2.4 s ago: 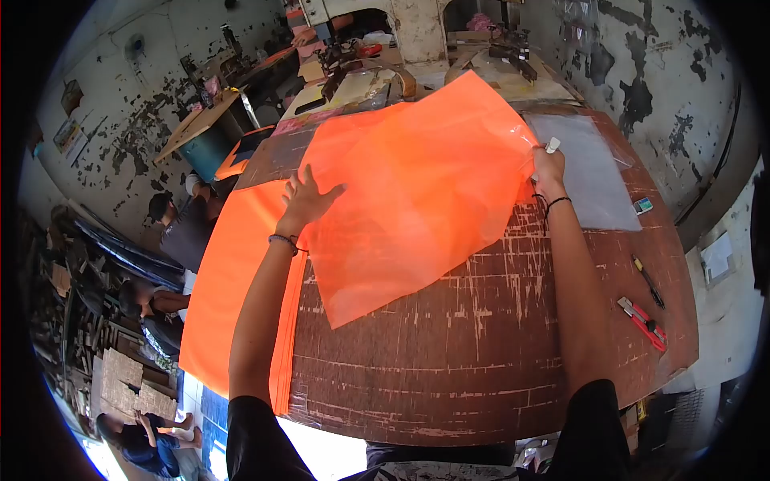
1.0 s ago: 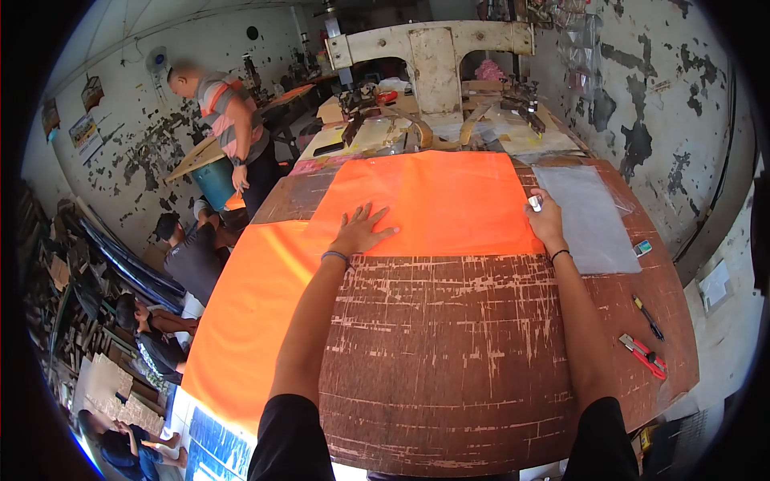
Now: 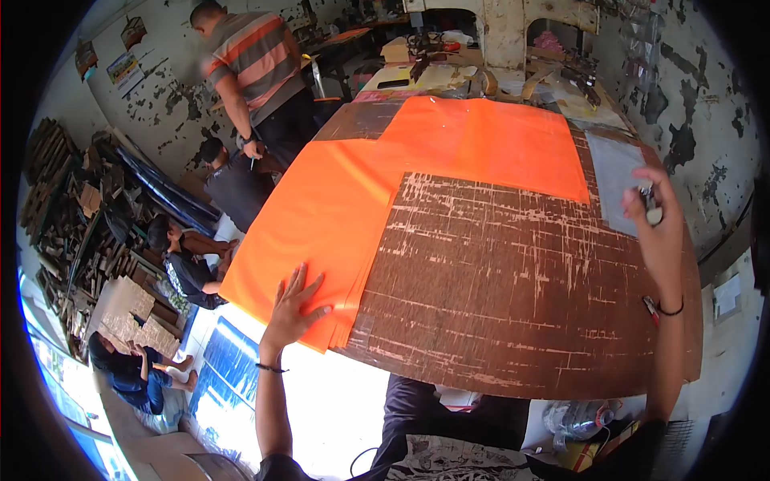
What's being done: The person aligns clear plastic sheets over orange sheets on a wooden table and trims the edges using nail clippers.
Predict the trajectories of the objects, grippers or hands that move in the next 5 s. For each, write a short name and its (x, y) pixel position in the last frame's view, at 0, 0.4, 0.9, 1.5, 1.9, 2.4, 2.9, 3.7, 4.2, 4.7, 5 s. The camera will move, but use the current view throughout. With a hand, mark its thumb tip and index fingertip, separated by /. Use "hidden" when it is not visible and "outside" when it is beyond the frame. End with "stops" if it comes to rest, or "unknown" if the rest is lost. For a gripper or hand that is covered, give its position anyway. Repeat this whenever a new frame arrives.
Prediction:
orange sheet: (315, 234) (315, 234) (314, 239) (315, 237) (284, 195) (407, 276) (478, 311) (493, 292) (494, 293) stops
clear plastic sheet: (616, 178) (616, 178) (616, 178) (616, 178) (616, 178) (616, 178) (616, 178) (616, 178) (616, 178) (631, 189) (619, 286)
small metal clipper tool: (650, 204) (587, 294) (579, 300) (580, 302) (581, 304) (592, 332) (627, 278) (629, 233) (623, 217) (622, 208) (621, 343)
left hand: (334, 311)/(321, 274) (337, 346)/(333, 306) (312, 342)/(317, 316) (290, 290)/(279, 289) (184, 182)/(194, 180) (546, 287)/(542, 291) (460, 372)/(475, 317) (485, 409)/(512, 345) unknown
right hand: (631, 189)/(635, 176) (571, 290)/(578, 280) (566, 299)/(570, 288) (566, 301)/(572, 290) (566, 306)/(573, 294) (575, 344)/(573, 326) (606, 285)/(621, 276) (623, 231)/(635, 227) (610, 213)/(626, 211) (626, 210)/(629, 200) (610, 346)/(622, 326)

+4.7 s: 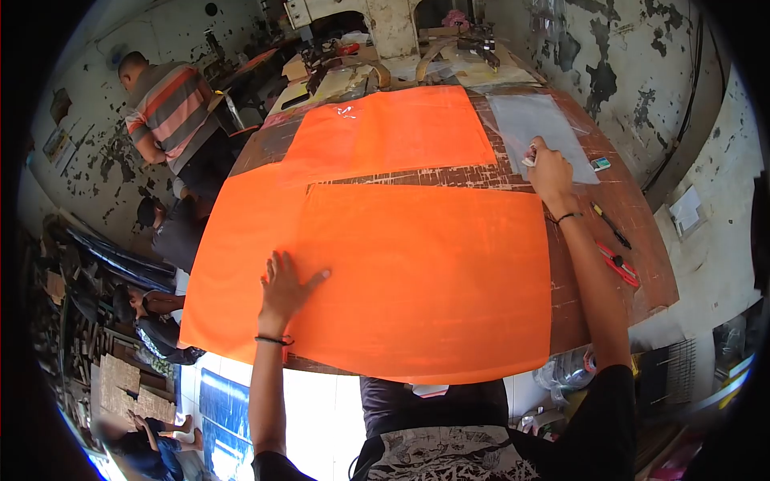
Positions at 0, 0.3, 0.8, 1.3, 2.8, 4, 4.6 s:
clear plastic sheet: (539, 136) (538, 236) (505, 276) (486, 296) (485, 290) (439, 303) (422, 308)
small metal clipper tool: (529, 158) (554, 294) (487, 368) (566, 387) (592, 383) hidden (524, 400)
left hand: (328, 274)/(284, 251) (321, 264)/(286, 250) (417, 219)/(412, 200) (491, 234)/(489, 192) (450, 213)/(441, 194) (407, 249)/(411, 228) (454, 299)/(461, 242)
right hand: (534, 158)/(535, 147) (544, 300)/(548, 276) (481, 356)/(482, 344) (541, 377)/(555, 376) (578, 362)/(585, 371) (371, 430)/(370, 422) (498, 395)/(509, 388)

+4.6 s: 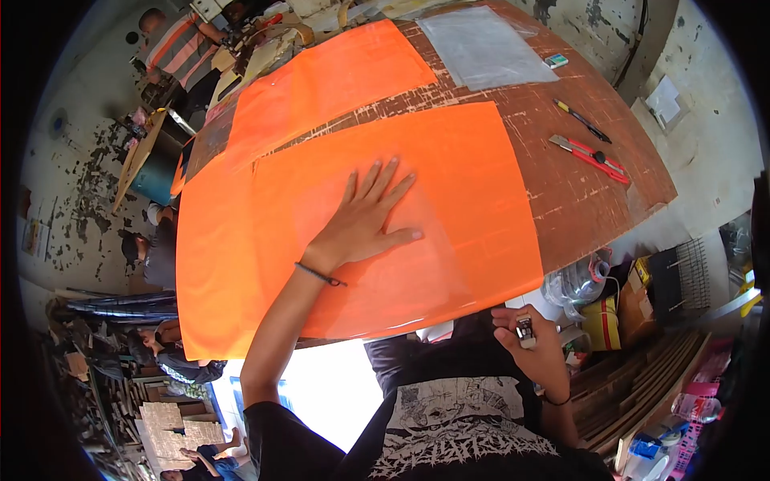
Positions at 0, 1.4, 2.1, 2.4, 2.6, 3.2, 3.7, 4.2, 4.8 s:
orange sheet: (395, 222) (396, 225) (392, 239) (395, 237) (393, 239) (370, 235) (366, 231) stops
clear plastic sheet: (391, 253) (458, 213) (477, 206) (477, 207) (478, 208) (443, 208) (433, 201) stops
small metal clipper tool: (526, 332) (555, 313) (596, 271) (591, 283) (591, 283) (569, 281) (560, 278) (558, 273) (561, 269)
left hand: (418, 235)/(410, 171) (413, 148)/(387, 108) (255, 235)/(243, 230) (251, 211)/(248, 211) (249, 204)/(249, 210) (234, 188)/(228, 202) (222, 189)/(222, 193) (232, 188)/(231, 203) (260, 201)/(241, 188)
right hand: (495, 332)/(506, 321) (528, 296)/(548, 300) (571, 258)/(583, 261) (569, 269)/(580, 271) (569, 267)/(580, 270) (539, 264)/(557, 267) (531, 261)/(548, 265) (528, 258)/(547, 262) (532, 254)/(549, 257)

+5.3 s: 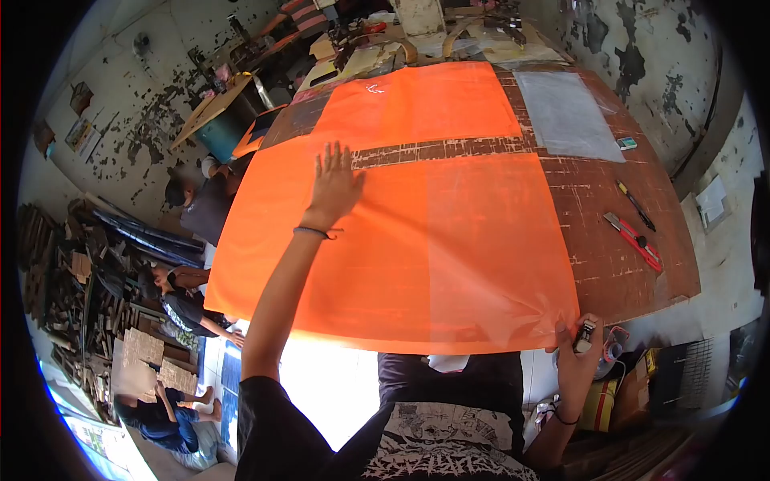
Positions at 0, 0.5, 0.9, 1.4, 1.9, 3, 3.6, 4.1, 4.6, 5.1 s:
orange sheet: (423, 250) (451, 249) (461, 242) (467, 241) (457, 240) (459, 246) (465, 247) (454, 250) (445, 255) (440, 248)
clear plastic sheet: (496, 247) (509, 252) (512, 248) (515, 249) (509, 250) (514, 253) (517, 262) (510, 264) (507, 268) (504, 257)
small metal clipper tool: (585, 335) (581, 348) (582, 350) (586, 348) (586, 347) (591, 350) (593, 350) (592, 348) stops
left hand: (363, 170)/(346, 143) (539, 230)/(540, 182) (546, 209)/(543, 161) stops
right hand: (562, 319)/(574, 323) (556, 336)/(575, 336) (559, 335)/(573, 336) (561, 335)/(575, 336) (563, 333)/(578, 334) (569, 336)/(583, 335) stops

